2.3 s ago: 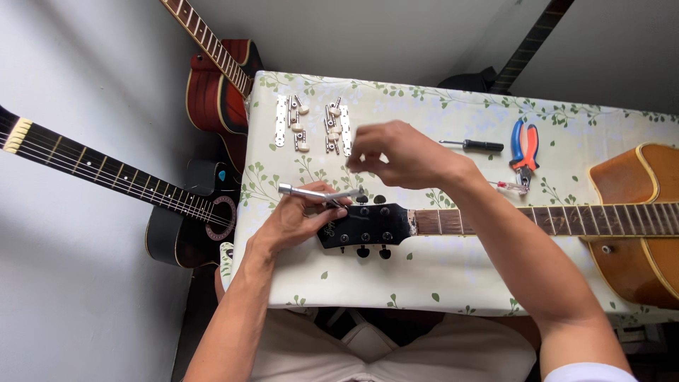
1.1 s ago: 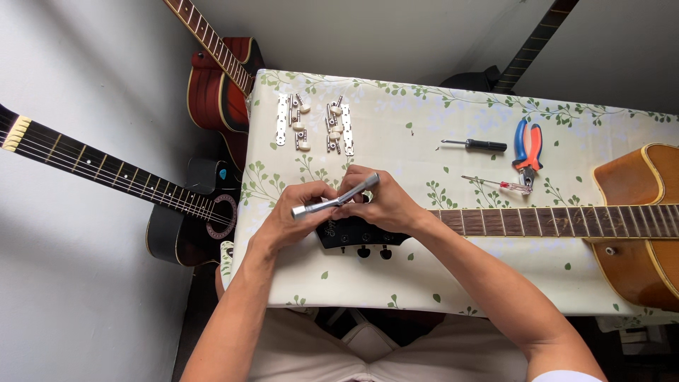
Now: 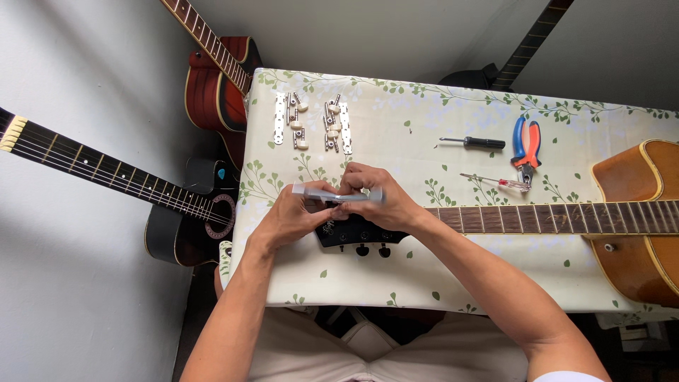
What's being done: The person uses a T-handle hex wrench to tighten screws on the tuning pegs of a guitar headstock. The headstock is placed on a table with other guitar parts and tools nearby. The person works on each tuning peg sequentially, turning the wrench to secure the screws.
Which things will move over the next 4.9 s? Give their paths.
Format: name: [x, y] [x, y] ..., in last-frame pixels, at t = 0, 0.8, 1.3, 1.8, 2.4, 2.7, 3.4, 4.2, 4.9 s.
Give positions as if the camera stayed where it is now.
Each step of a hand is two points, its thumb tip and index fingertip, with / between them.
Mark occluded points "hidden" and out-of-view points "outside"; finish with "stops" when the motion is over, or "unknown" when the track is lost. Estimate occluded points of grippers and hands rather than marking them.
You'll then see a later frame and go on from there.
right hand: [336, 208]/[345, 204] [332, 209]/[339, 207] [331, 212]/[341, 205] [336, 209]/[337, 208] [352, 193]/[327, 197] [325, 209]/[334, 196] [337, 202]/[333, 203] [332, 208]/[329, 193] [332, 196]/[340, 202]

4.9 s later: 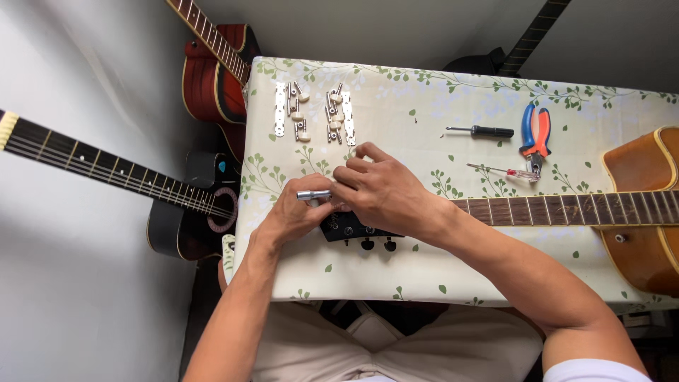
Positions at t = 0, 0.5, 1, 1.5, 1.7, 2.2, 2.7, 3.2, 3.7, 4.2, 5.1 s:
silver Y-shaped socket wrench: [337, 194] [334, 189] [336, 198] [342, 203] [333, 203] [365, 182] [404, 218] [404, 229] [384, 215] [391, 222] [396, 219]
left hand: [348, 203]/[339, 203] [351, 205]/[347, 207] [337, 205]/[336, 209] [342, 209]/[334, 214] [335, 206]/[334, 215] [346, 209]/[350, 205] [349, 205]/[352, 200] [365, 214]/[368, 206] [399, 232]/[395, 227] [388, 229]/[402, 223] [394, 226]/[393, 226]
right hand: [337, 189]/[345, 195] [367, 178]/[329, 207] [347, 190]/[345, 202] [355, 210]/[356, 207] [347, 203]/[348, 201] [387, 183]/[368, 176] [413, 214]/[410, 222] [403, 226]/[392, 237] [435, 203]/[435, 196] [390, 231]/[389, 230] [397, 221]/[399, 227]

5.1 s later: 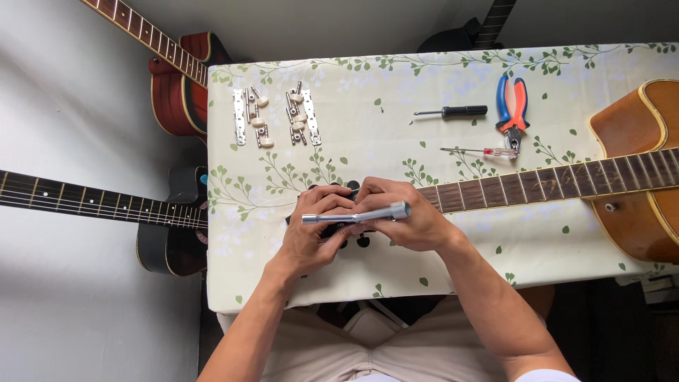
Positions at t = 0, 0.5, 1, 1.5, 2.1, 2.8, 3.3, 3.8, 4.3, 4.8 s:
left hand: [359, 224]/[358, 224] [363, 226]/[358, 225] [356, 224]/[354, 226] [360, 233]/[356, 224] [363, 226]/[361, 224] [358, 227]/[358, 228] [341, 227]/[346, 230] [357, 225]/[356, 230] [360, 224]/[358, 222] [363, 230]/[359, 218]
right hand: [355, 220]/[358, 226] [353, 223]/[355, 224] [354, 226]/[350, 224] [344, 221]/[361, 228] [362, 222]/[358, 203] [385, 208]/[365, 230] [357, 220]/[370, 228] [368, 208]/[355, 208] [382, 188]/[386, 185] [356, 226]/[364, 222]

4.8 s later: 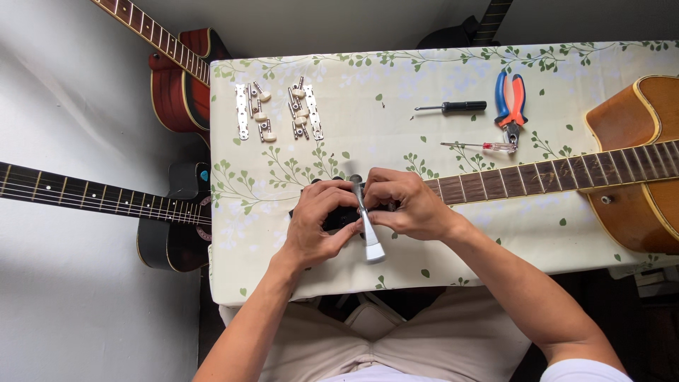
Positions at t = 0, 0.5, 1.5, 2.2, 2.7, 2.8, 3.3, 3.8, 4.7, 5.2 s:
left hand: [365, 222]/[362, 210] [361, 218]/[358, 216] [363, 221]/[361, 216] [363, 221]/[360, 219] [366, 220]/[366, 215] [367, 220]/[365, 215] [363, 220]/[359, 219] [360, 217]/[362, 215] [359, 222]/[352, 223] [359, 219]/[354, 225]
right hand: [358, 218]/[367, 214] [354, 220]/[361, 215] [358, 219]/[363, 217] [355, 222]/[358, 220] [376, 214]/[367, 155] [369, 217]/[370, 194] [356, 211]/[370, 214] [366, 204]/[351, 212] [368, 217]/[359, 220] [366, 206]/[357, 219]

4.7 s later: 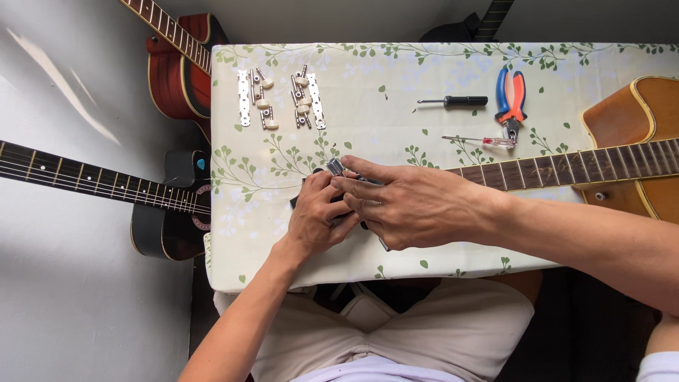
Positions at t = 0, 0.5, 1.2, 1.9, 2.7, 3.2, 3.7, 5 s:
silver Y-shaped socket wrench: [361, 204] [359, 205] [358, 182] [338, 207] [334, 193] [340, 201] [332, 198] [331, 200]
left hand: [361, 210]/[354, 210] [361, 207]/[356, 212] [353, 205]/[361, 200] [328, 188]/[343, 189] [346, 211]/[340, 208] [339, 205]/[347, 207] stops
right hand: [373, 202]/[364, 205] [373, 192]/[363, 204] [358, 179]/[375, 178] [342, 197]/[350, 203] [358, 160]/[356, 169] [336, 209]/[337, 207] [333, 206]/[343, 200] [332, 206]/[335, 204]

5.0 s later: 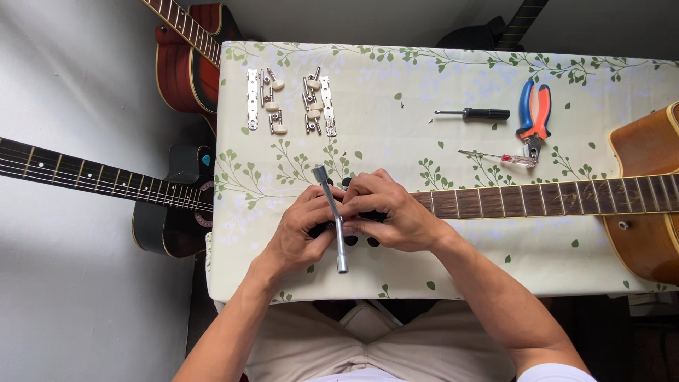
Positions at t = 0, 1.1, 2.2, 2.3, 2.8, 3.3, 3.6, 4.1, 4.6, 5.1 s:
left hand: [348, 223]/[351, 224] [353, 226]/[348, 228] [350, 226]/[342, 222] [353, 225]/[343, 228] [354, 225]/[349, 228] [355, 229]/[347, 222] [353, 226]/[352, 225] [352, 225]/[354, 221] [333, 222]/[350, 226] [342, 223]/[346, 233]
right hand: [339, 225]/[343, 224] [339, 232]/[343, 227] [339, 228]/[356, 222] [339, 233]/[349, 225] [340, 230]/[350, 227] [341, 233]/[351, 225] [342, 227]/[355, 226] [350, 230]/[354, 193] [352, 213]/[333, 222] [332, 227]/[344, 227]

